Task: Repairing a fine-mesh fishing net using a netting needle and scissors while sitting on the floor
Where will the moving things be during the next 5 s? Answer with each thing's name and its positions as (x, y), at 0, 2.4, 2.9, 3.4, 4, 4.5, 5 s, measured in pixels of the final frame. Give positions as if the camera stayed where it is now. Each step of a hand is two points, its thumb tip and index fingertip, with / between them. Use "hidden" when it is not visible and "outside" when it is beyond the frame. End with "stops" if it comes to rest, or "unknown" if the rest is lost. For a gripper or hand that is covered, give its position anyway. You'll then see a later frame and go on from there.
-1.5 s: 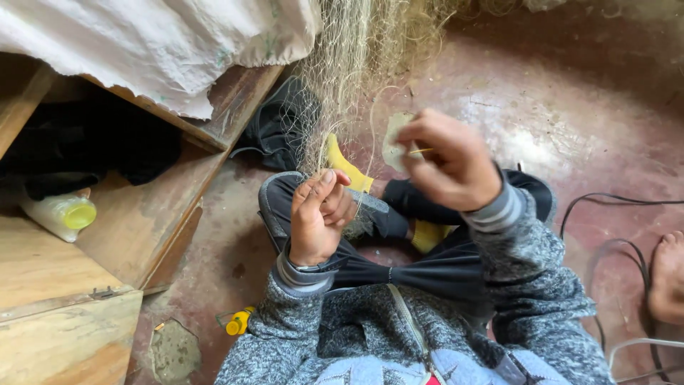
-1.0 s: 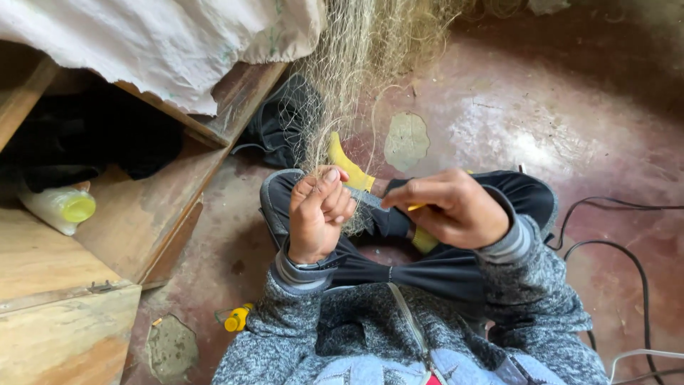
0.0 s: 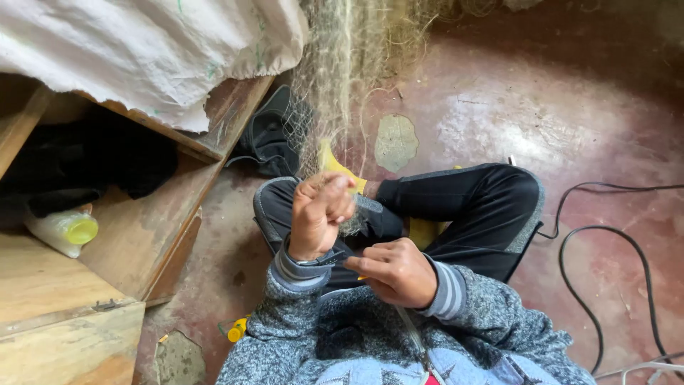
fine-mesh fishing net: (347, 73) (303, 81) (312, 75) (316, 64) (321, 70) (320, 74) (321, 77)
yellow netting needle: (363, 278) (486, 334) stops
black-handled scissors: (512, 163) (512, 163) (512, 163) (512, 163) (518, 127) (350, 175) (350, 174)
left hand: (344, 183)/(356, 181) (286, 173)/(304, 173) (296, 166)/(314, 170) (304, 161)/(320, 163) (323, 161)/(330, 154) (321, 159)/(327, 147) (319, 159)/(326, 146)
right hand: (360, 267)/(342, 267) (596, 125)/(592, 114) (566, 141)/(560, 139) (536, 167)/(534, 171) (504, 131)/(530, 116) (353, 190)/(350, 163) (356, 188)/(351, 163)

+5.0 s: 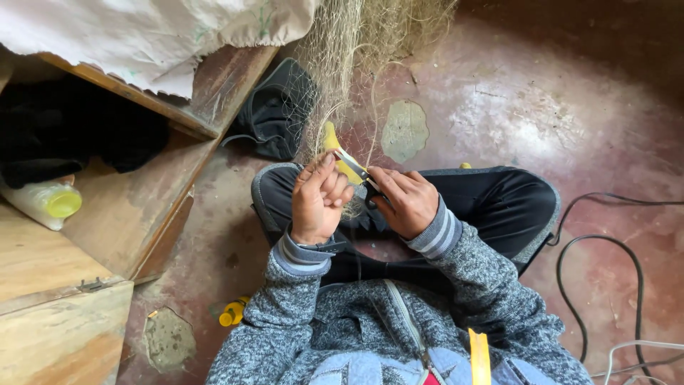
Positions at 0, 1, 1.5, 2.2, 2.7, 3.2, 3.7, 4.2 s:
fine-mesh fishing net: (342, 64) (339, 46) (359, 40) (407, 28) outside outside outside outside
black-handled scissors: (363, 176) (435, 172) (480, 165) (513, 159) stops
left hand: (331, 160)/(340, 146) (296, 153)/(324, 146) (270, 164)/(304, 154) (252, 228)/(293, 208) (180, 174)/(197, 157) (223, 125)/(243, 122) (232, 135)/(241, 133) (237, 128)/(246, 124)
right hand: (369, 193)/(367, 167) (434, 179)/(434, 158) (541, 161)/(539, 151) (408, 242)/(345, 232) (544, 118)/(459, 52) (423, 119)/(413, 109) (471, 116)/(464, 109) (493, 124)/(487, 115)

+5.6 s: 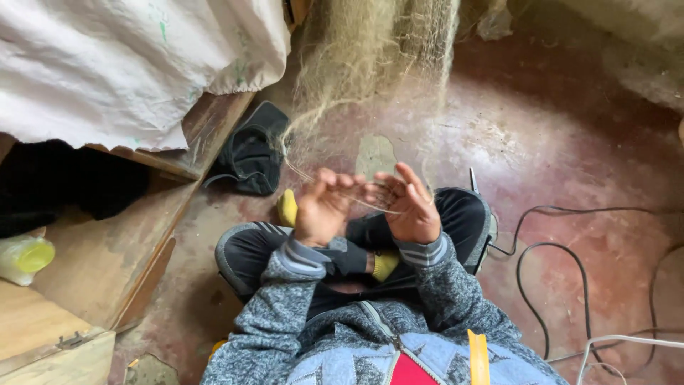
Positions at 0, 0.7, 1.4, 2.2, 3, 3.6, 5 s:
fine-mesh fishing net: (369, 64) (354, 76) (359, 62) (364, 69) (365, 74) (355, 71) (354, 66)
left hand: (320, 177)/(333, 183) (265, 202)/(278, 220) (296, 215)/(307, 215) (339, 181)/(347, 161) (335, 212)/(361, 185) (330, 195)/(340, 196) (316, 188)/(328, 196)
right hand: (412, 189)/(403, 162) (453, 179)/(446, 157) (398, 182)/(387, 181) (410, 190)/(402, 184) (438, 172)/(414, 156) (400, 177)/(393, 170) (473, 194)/(476, 185)

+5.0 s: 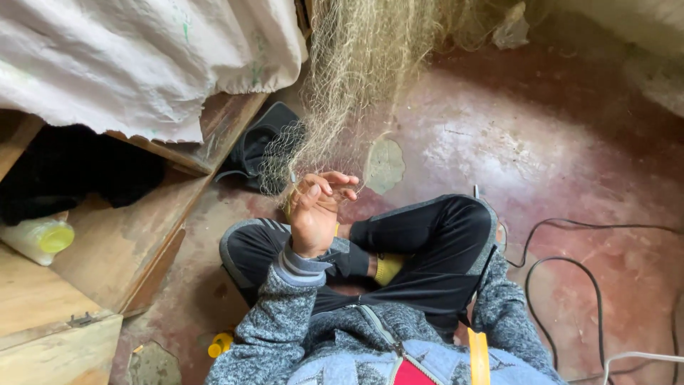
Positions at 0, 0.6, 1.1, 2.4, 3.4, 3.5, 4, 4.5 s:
fine-mesh fishing net: (358, 70) (349, 76) (345, 80) (328, 87) (318, 91) stops
black-handled scissors: (477, 194) (411, 208) (369, 209) (376, 225) (377, 209) stops
left hand: (316, 187)/(327, 196) (299, 197)/(318, 207) (297, 203)/(316, 212) (305, 208)/(313, 213) (306, 221)/(313, 218) (308, 221)/(313, 218) (309, 224)/(314, 221) (311, 227)/(316, 224)
right hand: (484, 206)/(488, 197) (436, 251)/(401, 220) (390, 243)/(360, 209) (390, 260)/(373, 223) (391, 232)/(367, 206) (390, 232)/(367, 206) (394, 230)/(372, 203) (398, 229)/(374, 204)

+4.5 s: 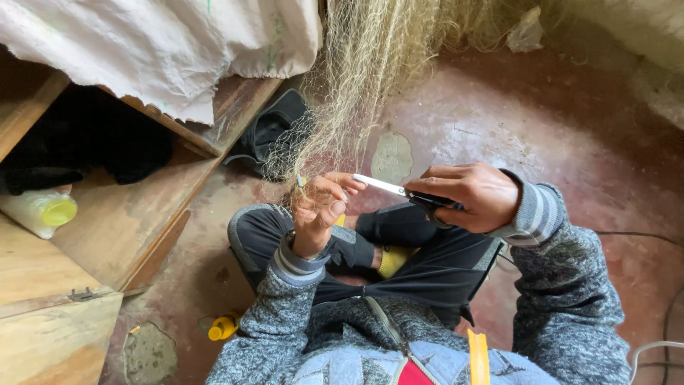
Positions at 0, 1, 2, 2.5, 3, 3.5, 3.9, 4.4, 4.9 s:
fine-mesh fishing net: (361, 70) (373, 69) (367, 79) (374, 88) (379, 88) (376, 93) (373, 98) (376, 101) (382, 102)
black-handled scissors: (409, 194) (476, 188) (474, 194) stops
left hand: (342, 205)/(345, 203) (332, 182)/(337, 195) (336, 192)/(345, 212) (346, 209)/(355, 216) (336, 204)/(346, 221) (328, 208)/(339, 223) (330, 203)/(346, 215) (325, 205)/(332, 216) (357, 193)/(366, 179)
right hand: (426, 213)/(402, 187) (475, 190)/(481, 179) (366, 155)/(363, 146) (367, 168)/(364, 159) (381, 173)/(379, 171) (380, 177)/(377, 162) (381, 173)/(379, 168) (396, 172)/(392, 166) (397, 179)/(395, 172)

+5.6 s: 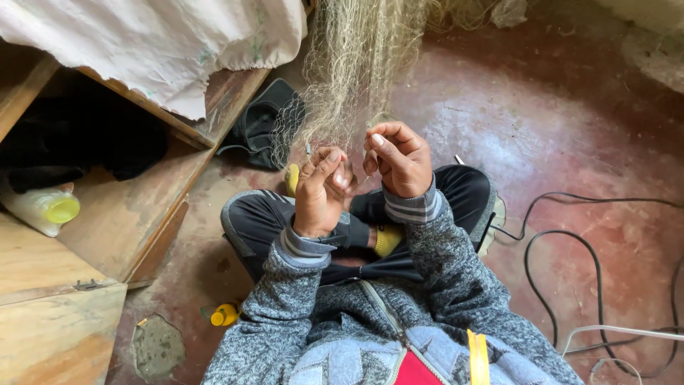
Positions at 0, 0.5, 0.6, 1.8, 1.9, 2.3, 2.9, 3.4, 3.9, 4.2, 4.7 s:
fine-mesh fishing net: (353, 64) (353, 66) (354, 65) (344, 72) (342, 69) (336, 65) (326, 70) (328, 72) (336, 75) (338, 71) (334, 68)
yellow netting needle: (479, 358) (479, 358) (479, 358) (406, 148) (386, 115) (353, 114) (343, 125) (460, 66) (529, 69) (497, 79) (351, 134)
left hand: (335, 152)/(344, 155) (317, 147)/(326, 150) (313, 149)/(325, 149) (313, 162)/(319, 148) (312, 164)/(319, 148) (304, 170)/(318, 149) (307, 170)/(321, 167) (295, 172)/(302, 181) (295, 165)/(301, 173) (299, 166)/(306, 178) (301, 176)/(312, 180)
right hand: (375, 138)/(373, 133) (376, 138)/(374, 133) (376, 138)/(374, 133) (410, 154)/(404, 145) (383, 124)/(384, 120) (349, 120)/(349, 120) (336, 130)/(335, 129) (458, 63)/(456, 61) (538, 68)/(540, 63) (493, 94)/(481, 89) (340, 133)/(336, 129)

